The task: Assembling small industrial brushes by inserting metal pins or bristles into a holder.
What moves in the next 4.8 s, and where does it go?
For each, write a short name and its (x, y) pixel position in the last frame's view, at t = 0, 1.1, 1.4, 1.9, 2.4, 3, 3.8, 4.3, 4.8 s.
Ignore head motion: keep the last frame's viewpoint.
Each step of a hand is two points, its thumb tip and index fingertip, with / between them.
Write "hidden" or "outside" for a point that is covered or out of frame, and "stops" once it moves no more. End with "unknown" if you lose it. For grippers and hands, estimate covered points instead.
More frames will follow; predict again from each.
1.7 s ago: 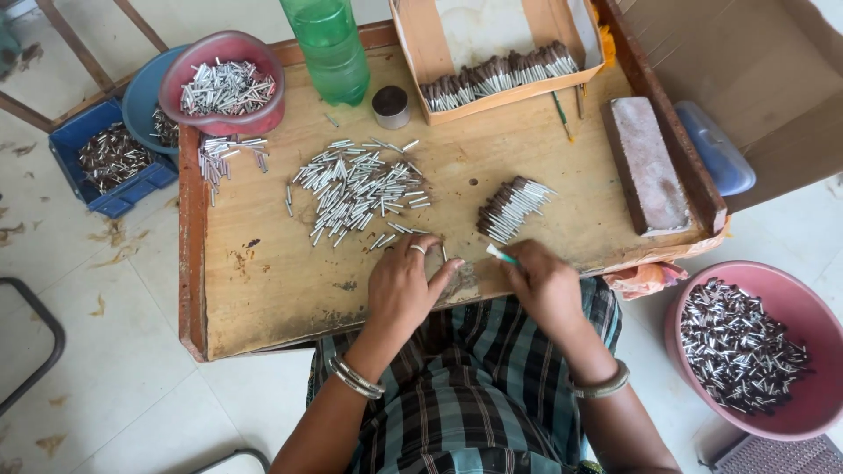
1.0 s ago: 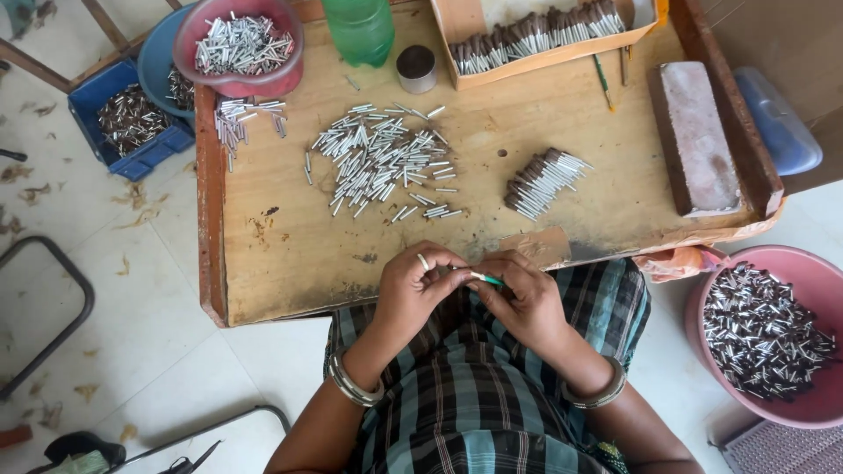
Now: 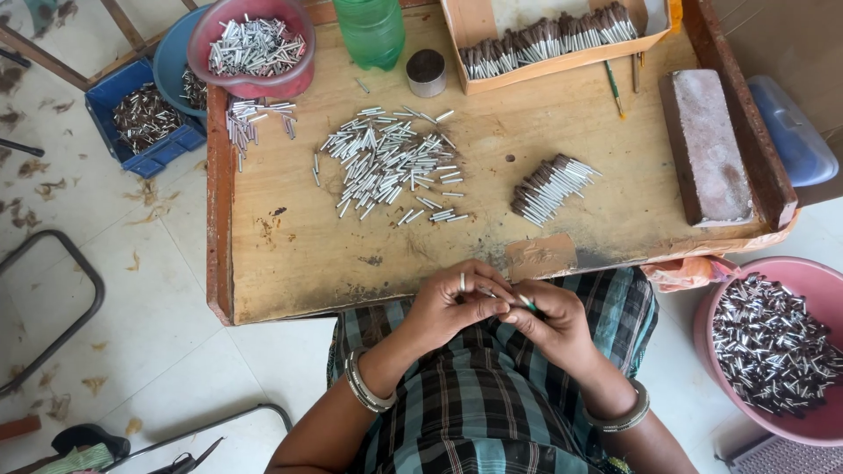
green-handled pin tool: (528, 303) (499, 273) (499, 274) (497, 278) (509, 307) (552, 214) (495, 274) (497, 283) (507, 308)
metal ferrule with bristles: hidden (469, 256) (448, 250) (468, 261) (470, 267) hidden hidden hidden hidden
metal ferrule with bristles: hidden hidden hidden hidden hidden (442, 240) (455, 251) (468, 266) (476, 275)
left hand: (504, 307)/(506, 300) (473, 261)/(472, 250) (467, 255)/(459, 249) (479, 270)/(473, 263) (463, 262)/(468, 264) (436, 250)/(429, 242) (461, 258)/(461, 252) (481, 276)/(474, 271) (470, 271)/(473, 275)
right hand: (508, 319)/(506, 310) (483, 274)/(482, 262) (498, 282)/(502, 269) (499, 286)/(502, 278) (494, 312)/(496, 309) (538, 214)/(551, 206) (495, 285)/(499, 274) (497, 292)/(500, 286) (493, 317)/(498, 309)

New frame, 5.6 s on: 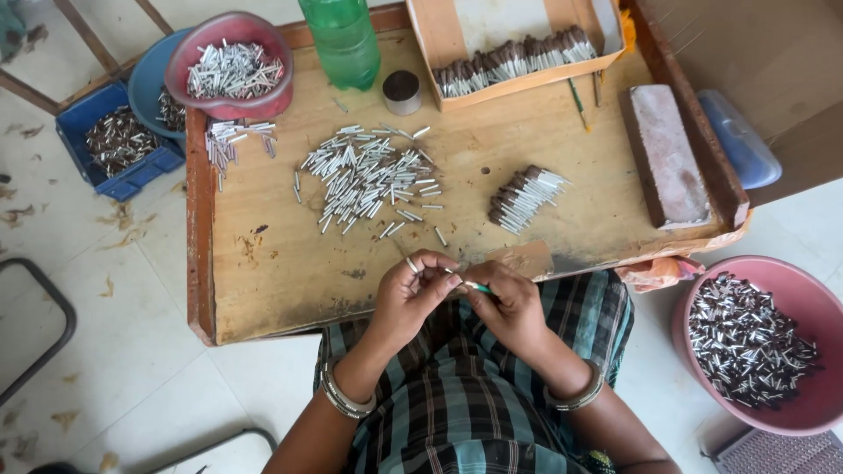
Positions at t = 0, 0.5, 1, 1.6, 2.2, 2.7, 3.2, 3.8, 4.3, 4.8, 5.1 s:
green-handled pin tool: (479, 287) (498, 294) (484, 294) (487, 299) (503, 291) (490, 252) (485, 282) (484, 285) (510, 320) (542, 195) (531, 212)
metal ferrule with bristles: (450, 273) (467, 286) (448, 275) (459, 282) (479, 282) hidden hidden hidden hidden hidden hidden
metal ferrule with bristles: (441, 237) (441, 237) (441, 237) (441, 237) (441, 237) (458, 254) (440, 265) (450, 272) (466, 290) hidden hidden
left hand: (452, 278)/(454, 266) (464, 288)/(460, 283) (454, 277)/(447, 274) (473, 294)/(463, 291) (480, 287)/(482, 283) (454, 256)/(448, 251) (451, 269)/(445, 263) (468, 279)/(466, 273) (471, 280)/(477, 281) (398, 230)/(386, 226) (412, 233)/(401, 232)
right hand: (465, 291)/(465, 279) (483, 301)/(490, 285) (483, 302)/(486, 289) (485, 308)/(484, 297) (484, 298)/(489, 290) (486, 262)/(490, 246) (483, 291)/(487, 278) (485, 294)/(488, 286) (485, 326)/(490, 318) (533, 199)/(544, 196) (524, 210)/(532, 204)

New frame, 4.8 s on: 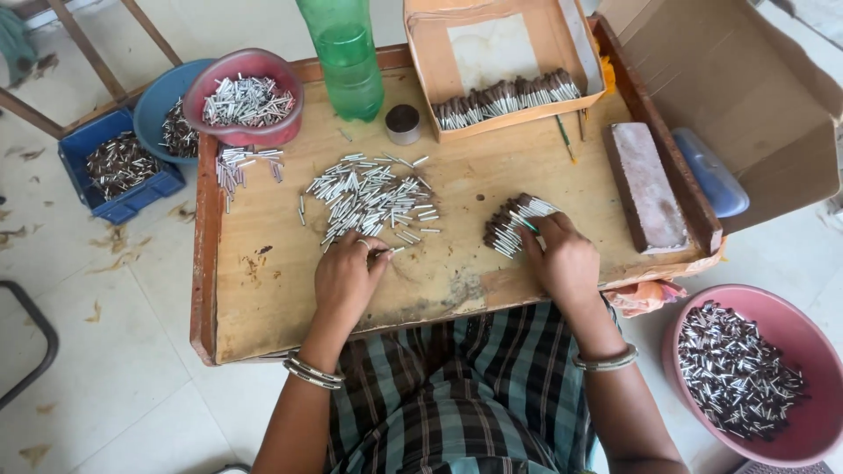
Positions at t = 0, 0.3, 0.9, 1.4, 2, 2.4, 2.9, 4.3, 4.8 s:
green-handled pin tool: (528, 224) (519, 239) (473, 307) (475, 310) (506, 347) (519, 245) (473, 312) (490, 328) (487, 260)
metal ferrule with bristles: (394, 250) (396, 256) (434, 287) (446, 294) (474, 319) hidden hidden hidden hidden
metal ferrule with bristles: hidden hidden (395, 257) (395, 257) (395, 257) (398, 256) (446, 297) (471, 312) hidden
left hand: (392, 255)/(380, 251) (405, 259)/(395, 258) (444, 293)/(439, 289) (451, 300)/(451, 295) (467, 316)/(477, 323) (411, 261)/(401, 242) (446, 302)/(444, 291) (470, 313)/(472, 308) (424, 266)/(419, 264)
right hand: (521, 227)/(530, 224) (512, 237)/(519, 232) (472, 315)/(477, 301) (476, 318)/(479, 309) (480, 347)/(488, 340) (514, 245)/(525, 248) (459, 315)/(458, 303) (469, 339)/(475, 322) (479, 267)/(487, 255)

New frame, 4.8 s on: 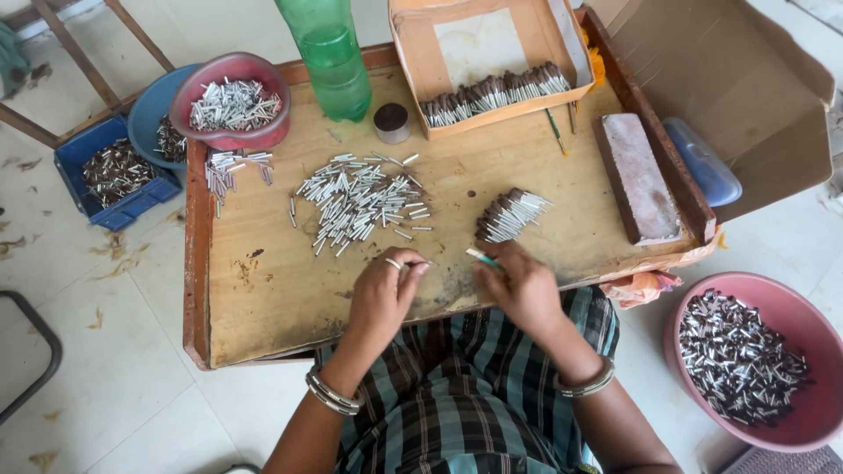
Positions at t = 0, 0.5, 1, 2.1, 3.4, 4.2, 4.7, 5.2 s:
green-handled pin tool: (487, 261) (471, 305) (471, 308) (486, 256) (497, 317) (527, 213) (554, 222) (557, 220)
metal ferrule with bristles: (421, 265) (430, 288) (444, 296) hidden hidden hidden hidden hidden
metal ferrule with bristles: hidden (403, 237) (403, 237) (429, 257) (469, 305) hidden hidden hidden
bunch of metal ferrules: hidden hidden hidden hidden hidden (345, 207) (405, 254) (396, 243)
left hand: (424, 268)/(419, 266) (438, 290)/(431, 286) (454, 303)/(450, 299) (422, 256)/(417, 254) (468, 310)/(465, 307) (359, 229)/(351, 210) (413, 274)/(416, 259) (432, 311)/(425, 292)
right hand: (479, 268)/(487, 255) (470, 315)/(473, 301) (473, 318)/(475, 311) (480, 256)/(484, 241) (476, 328)/(481, 319) (514, 217)/(524, 209) (540, 221)/(549, 217) (543, 218)/(552, 214)

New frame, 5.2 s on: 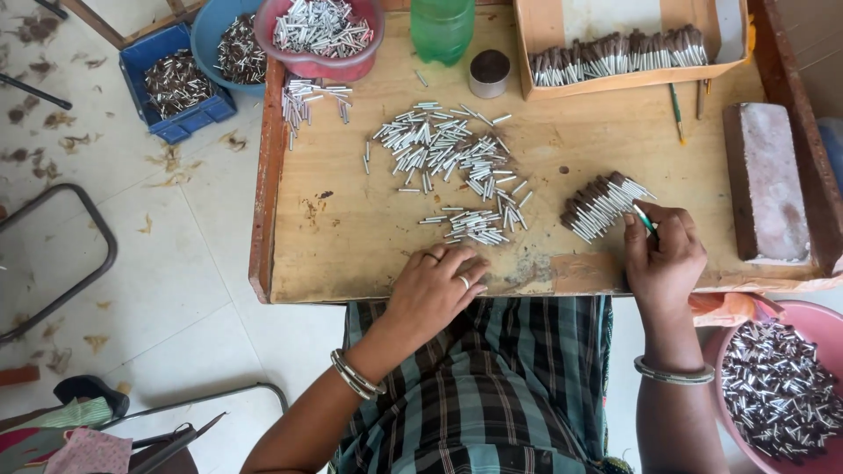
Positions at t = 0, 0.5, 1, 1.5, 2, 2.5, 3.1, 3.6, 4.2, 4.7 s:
green-handled pin tool: (645, 220) (544, 259) (546, 246) (528, 280) (515, 282) (540, 320) (601, 222) (520, 284) (517, 290) (538, 322)
metal ferrule with bristles: hidden hidden (506, 229) (496, 246) (485, 265) (513, 302) hidden hidden hidden hidden
metal ferrule with bristles: hidden hidden hidden hidden hidden hidden hidden hidden (492, 274) (507, 289)
left hand: (484, 293)/(479, 272) (458, 231)/(448, 230) (504, 238)/(507, 226) (487, 265)/(480, 257) (493, 273)/(493, 266) (508, 303)/(505, 303) (489, 256)/(480, 251) (490, 271)/(484, 265) (503, 284)/(498, 278) (504, 287)/(507, 293)
right hand: (629, 215)/(641, 212) (533, 260)/(540, 251) (520, 246)/(517, 234) (521, 288)/(529, 273) (518, 291)/(522, 281) (513, 325)/(520, 318) (588, 223)/(601, 220) (508, 292)/(512, 276) (517, 300)/(520, 293) (517, 327)/(524, 316)

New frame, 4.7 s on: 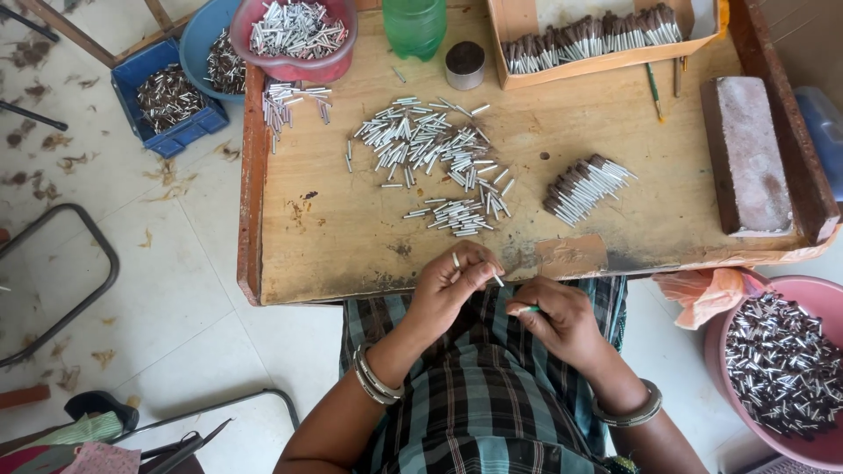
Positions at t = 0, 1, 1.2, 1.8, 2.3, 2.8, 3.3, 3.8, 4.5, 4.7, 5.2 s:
green-handled pin tool: (531, 309) (509, 278) (506, 279) (523, 290) (534, 266) (517, 253) (529, 280) (526, 273) (509, 289) (515, 294) (534, 291)
metal ferrule with bristles: hidden hidden (467, 256) (479, 270) hidden hidden hidden hidden hidden hidden hidden
metal ferrule with bristles: hidden hidden hidden hidden hidden (482, 244) (502, 273) (485, 276) (480, 276) (480, 278) (511, 280)
left hand: (494, 276)/(498, 282) (483, 271)/(479, 265) (477, 263)/(474, 258) (497, 280)/(476, 279) (494, 263)/(493, 252) (485, 246)/(479, 242) (494, 280)/(492, 270) (489, 279)/(479, 271) (493, 286)/(490, 279) (493, 287)/(479, 281) (510, 288)/(512, 281)
right hand: (510, 316)/(516, 304) (499, 287)/(502, 272) (505, 288)/(507, 273) (510, 300)/(514, 285) (522, 272)/(529, 264) (508, 258)/(513, 248) (510, 279)/(513, 274) (513, 284)/(521, 264) (512, 298)/(515, 287) stops

